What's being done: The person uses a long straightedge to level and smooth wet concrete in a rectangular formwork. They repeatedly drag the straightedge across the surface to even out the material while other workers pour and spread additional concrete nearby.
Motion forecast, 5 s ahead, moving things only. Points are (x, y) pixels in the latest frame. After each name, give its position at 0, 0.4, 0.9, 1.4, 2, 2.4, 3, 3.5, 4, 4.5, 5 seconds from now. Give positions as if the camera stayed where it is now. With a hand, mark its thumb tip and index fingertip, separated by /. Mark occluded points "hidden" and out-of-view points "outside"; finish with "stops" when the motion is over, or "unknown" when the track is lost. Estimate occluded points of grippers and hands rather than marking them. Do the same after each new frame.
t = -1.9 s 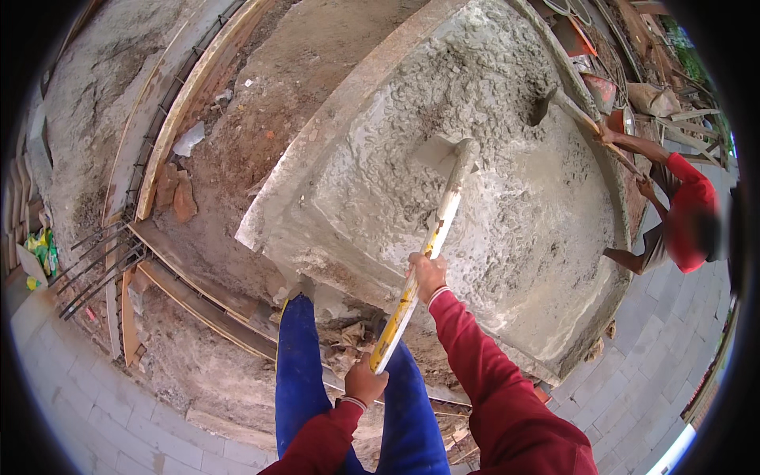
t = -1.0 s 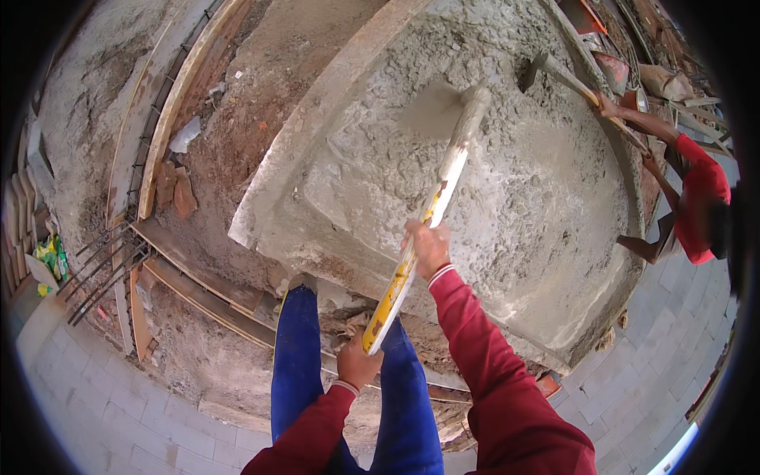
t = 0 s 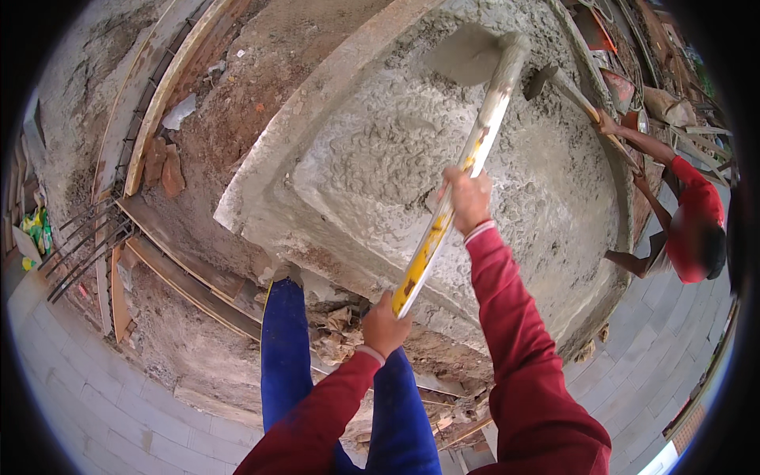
hoe with white and yellow handle: (470, 160) (480, 182) (517, 172) (491, 265) (451, 172) (457, 296) (451, 243) (443, 274) (399, 266) (465, 313) (481, 342)
left hand: (406, 309)/(393, 295) (436, 306)/(424, 294) (467, 298)/(457, 288) (456, 388)/(446, 378) (432, 309)/(420, 298) (442, 428)/(433, 418) (454, 364)/(449, 356) (462, 274)/(447, 276) (427, 285)/(416, 278) (477, 319)/(472, 320) (496, 354)/(492, 356)
right hand: (444, 166)/(447, 169) (461, 179)/(463, 181) (497, 176)/(497, 179) (476, 281)/(476, 282) (441, 170)/(439, 174) (446, 319)/(446, 319) (434, 270)/(439, 267) (427, 389)/(435, 376) (402, 401)/(417, 377) (480, 417)/(486, 402) (506, 427)/(511, 418)

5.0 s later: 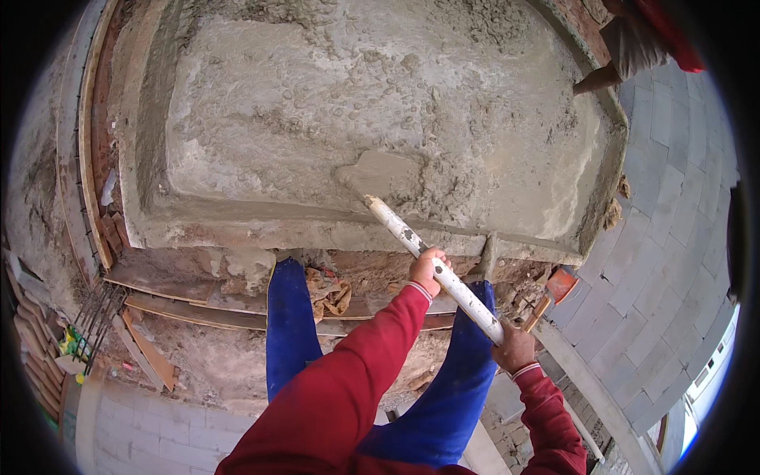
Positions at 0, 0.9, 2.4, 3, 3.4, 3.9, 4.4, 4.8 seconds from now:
hoe with white and yellow handle: (416, 246) (392, 85) (508, 149) (327, 103) (380, 152) (499, 235) (251, 142) (426, 228)
left hand: (443, 254)/(440, 258) (411, 96)/(402, 97) (519, 159)/(506, 156) (352, 98)/(345, 101) (387, 150)/(380, 151) (534, 263)/(525, 262) (276, 148)/(272, 149) (448, 225)/(447, 230)
right hand: (499, 346)/(502, 331) (460, 179)/(460, 165) (542, 249)/(543, 242) (425, 207)/(429, 185) (455, 232)/(458, 218) (554, 337)/(561, 325) (343, 251)/(347, 230) (512, 297)/(514, 280)

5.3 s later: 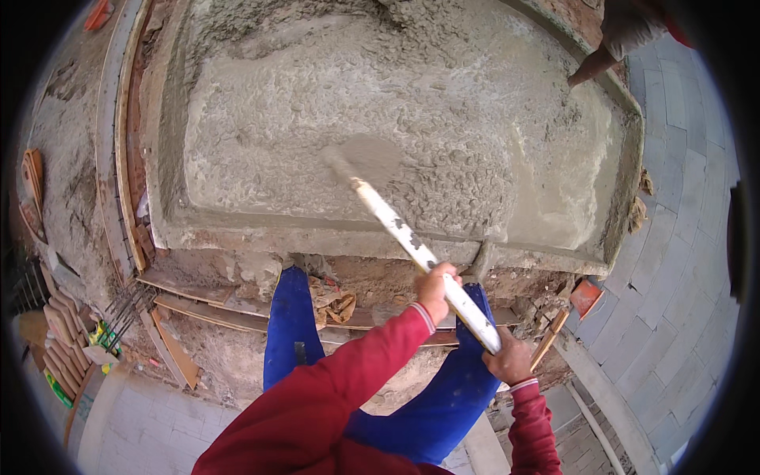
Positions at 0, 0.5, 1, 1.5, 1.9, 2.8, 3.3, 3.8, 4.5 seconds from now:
hoe with white and yellow handle: (412, 243) (375, 229) (497, 232) (449, 208) (437, 249) (257, 231) (255, 236) (251, 231) (252, 239)
left hand: (448, 264)/(444, 267) (389, 226)/(387, 230) (507, 254)/(498, 257) (403, 302)/(392, 290) (338, 351)/(330, 326) (250, 319)/(251, 303) (194, 291)/(197, 291) (207, 306)/(211, 304) (193, 311)/(196, 310)
right hand: (484, 350)/(491, 331) (459, 288)/(460, 271) (499, 331)/(504, 329) (405, 228)/(407, 230) (373, 282)/(376, 283) (289, 290)/(309, 272) (292, 292)/(316, 279) (277, 270)/(300, 258) (267, 272)/(291, 257)

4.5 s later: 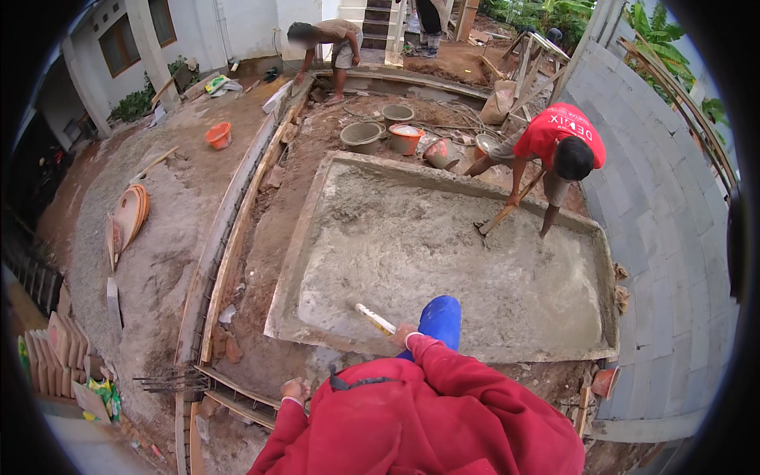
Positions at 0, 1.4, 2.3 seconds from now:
left hand: (297, 378)/(299, 379) (306, 388)/(308, 390) (313, 394)/(314, 396)

